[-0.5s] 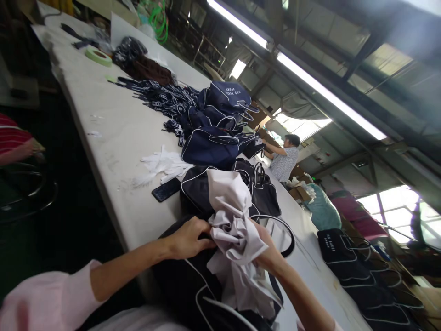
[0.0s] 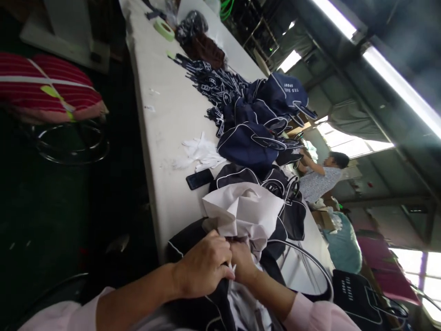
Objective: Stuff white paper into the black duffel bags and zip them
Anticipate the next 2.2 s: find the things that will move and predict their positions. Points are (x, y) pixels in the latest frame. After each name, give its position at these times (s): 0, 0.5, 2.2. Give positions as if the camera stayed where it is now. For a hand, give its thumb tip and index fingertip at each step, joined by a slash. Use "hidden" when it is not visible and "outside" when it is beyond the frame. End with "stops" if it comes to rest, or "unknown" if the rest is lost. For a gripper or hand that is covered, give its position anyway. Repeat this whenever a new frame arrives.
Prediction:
crumpled white paper: (243, 230) hidden (271, 316)
black duffel bag with white piping: (214, 294) (220, 281) (253, 323)
left hand: (234, 276)/(223, 273) (229, 264)/(220, 262) (253, 249)/(255, 249)

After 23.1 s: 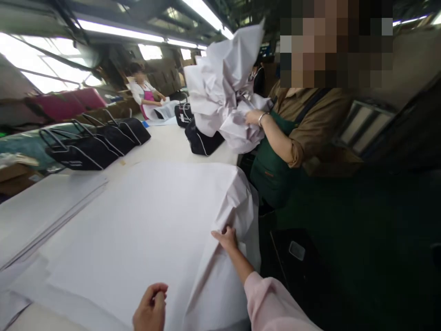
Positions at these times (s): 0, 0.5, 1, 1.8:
large white paper sheet: (165, 239) (190, 241) (211, 243) (207, 247)
left hand: (162, 292)/(166, 286) (162, 266)/(164, 256) (160, 228)/(148, 233) (152, 240)/(132, 241)

